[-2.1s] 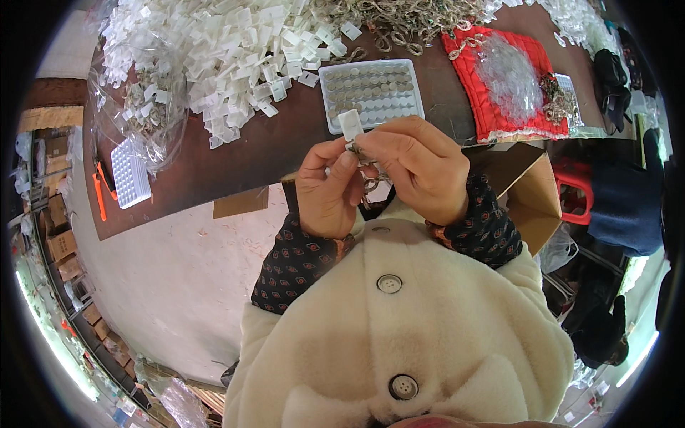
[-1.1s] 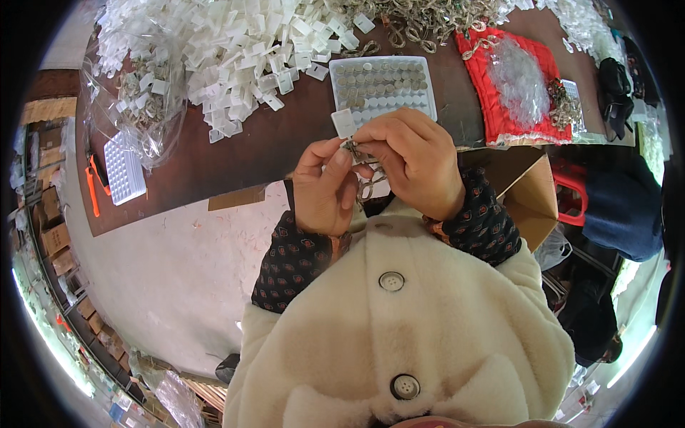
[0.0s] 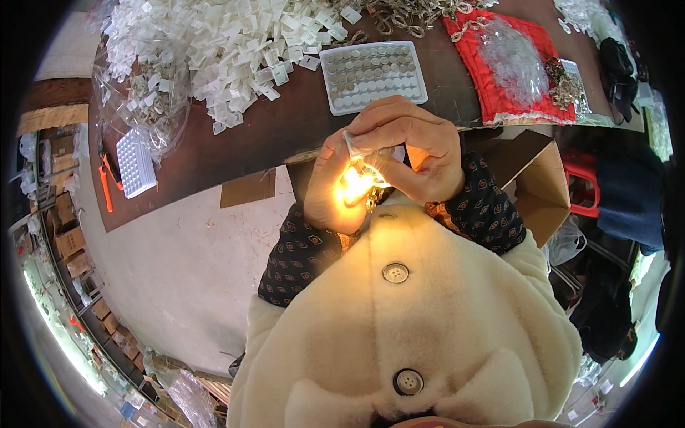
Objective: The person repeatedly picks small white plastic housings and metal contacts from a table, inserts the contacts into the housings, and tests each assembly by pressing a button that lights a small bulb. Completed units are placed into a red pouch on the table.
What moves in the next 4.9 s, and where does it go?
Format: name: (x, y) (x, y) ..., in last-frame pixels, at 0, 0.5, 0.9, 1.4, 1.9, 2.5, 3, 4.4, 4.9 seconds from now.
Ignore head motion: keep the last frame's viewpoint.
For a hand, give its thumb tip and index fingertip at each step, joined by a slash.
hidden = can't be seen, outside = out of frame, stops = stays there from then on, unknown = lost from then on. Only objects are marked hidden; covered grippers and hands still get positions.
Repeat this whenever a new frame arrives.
white battery housing with LED string: (355, 156) (355, 152) (399, 150) (415, 150) (412, 149) (416, 150) (414, 150) (394, 143) (396, 151)
left hand: (330, 136)/(356, 129) (323, 136)/(364, 133) (371, 133)/(395, 137) (400, 134)/(407, 136) (398, 133)/(407, 136) (402, 135)/(408, 139) (398, 140)/(407, 137) (378, 132)/(392, 118) (386, 138)/(399, 130)
right hand: (372, 157)/(363, 146) (373, 156)/(370, 146) (420, 156)/(418, 141) (457, 154)/(461, 127) (471, 112)/(501, 93) (491, 100)/(494, 87) (500, 80)/(503, 73) (477, 62)/(475, 45) (511, 20)/(507, 8)

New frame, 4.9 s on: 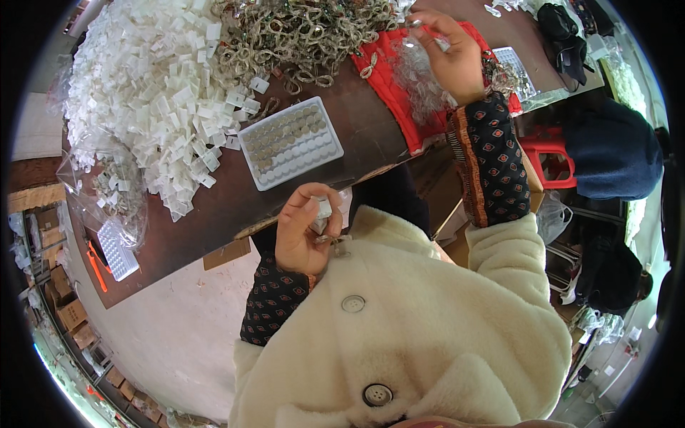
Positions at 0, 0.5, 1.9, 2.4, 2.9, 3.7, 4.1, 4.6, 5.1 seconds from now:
white battery housing with LED string: (322, 212) (298, 210) (196, 219) (246, 245) (259, 234) (258, 233) (257, 239) (256, 246) hidden
white hinged plastic housing: hidden hidden hidden (276, 239) (265, 210) (262, 210) (260, 200) (259, 220) (250, 210)
coiled LED wire with metal contacts: (415, 24) (321, 201) (304, 197) (281, 220) (288, 209) (282, 224) (287, 224) (283, 232) (276, 230)
left hand: (310, 203)/(322, 190) (311, 208)/(311, 191) (201, 202)/(198, 206) (267, 243)/(265, 238) (272, 220)/(260, 195) (277, 229)/(253, 217) (274, 212)/(256, 206) (267, 238)/(247, 231) (244, 231)/(246, 218)
right hand: (421, 33)/(413, 21) (326, 207)/(301, 177) (315, 198)/(303, 193) (294, 214)/(281, 210) (300, 203)/(290, 195) (298, 231)/(279, 216) (290, 220)/(269, 201) (295, 233)/(289, 218) (284, 240)/(271, 223)

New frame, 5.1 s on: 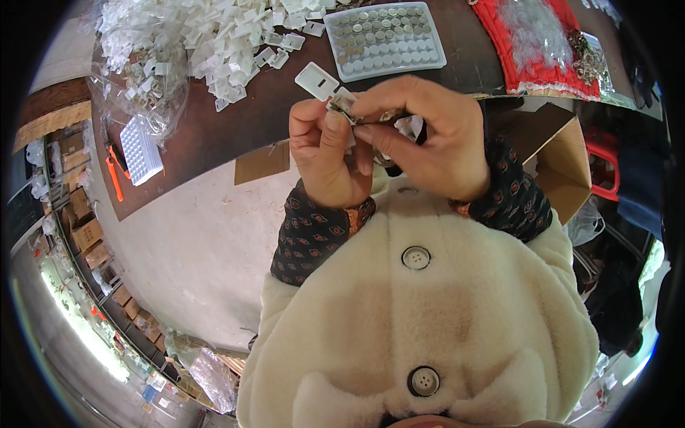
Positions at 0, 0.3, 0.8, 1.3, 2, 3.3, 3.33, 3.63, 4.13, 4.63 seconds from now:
white hinged plastic housing: (332, 93) (337, 100) (327, 95) (333, 93) (332, 88) (329, 93) (331, 93) (334, 91) (359, 112) (357, 115)
coiled LED wire with metal contacts: (364, 121) (371, 141) (364, 127) (359, 136) (361, 135) (359, 136) (359, 136) (364, 155) (382, 155) (382, 153)
small stack of silver button batteries: hidden hidden (353, 55) (332, 100) (328, 97) (330, 100) (332, 101) hidden hidden hidden
left hand: (318, 116)/(322, 103) (328, 118)/(327, 105) (318, 114)/(321, 98) (323, 113)/(326, 96) (327, 110)/(332, 96) (323, 112)/(325, 98) (324, 113)/(326, 98) (328, 112)/(333, 97) (341, 106)/(367, 90) (329, 107)/(369, 88)
right hand: (371, 135)/(365, 106) (408, 95)/(399, 76) (364, 56)/(353, 43) (362, 106)/(343, 94) (357, 100)/(336, 90) (347, 97)/(340, 88) (349, 99)/(341, 91) (360, 123)/(347, 102) (371, 108)/(360, 93) (379, 119)/(363, 108)

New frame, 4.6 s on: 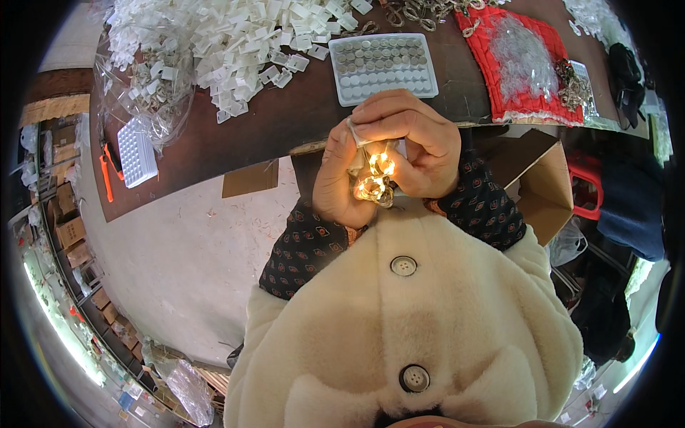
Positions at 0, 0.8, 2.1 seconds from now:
white hinged plastic housing: (355, 139) (335, 118) (321, 120)
coiled LED wire with metal contacts: (376, 175) (378, 152) (364, 151)
small stack of silver button batteries: hidden (345, 128) (329, 130)
left hand: (330, 129)/(367, 114) (326, 136)/(327, 126) (304, 139)/(328, 123)
right hand: (374, 144)/(363, 133) (373, 152)/(379, 134) (351, 150)/(361, 130)

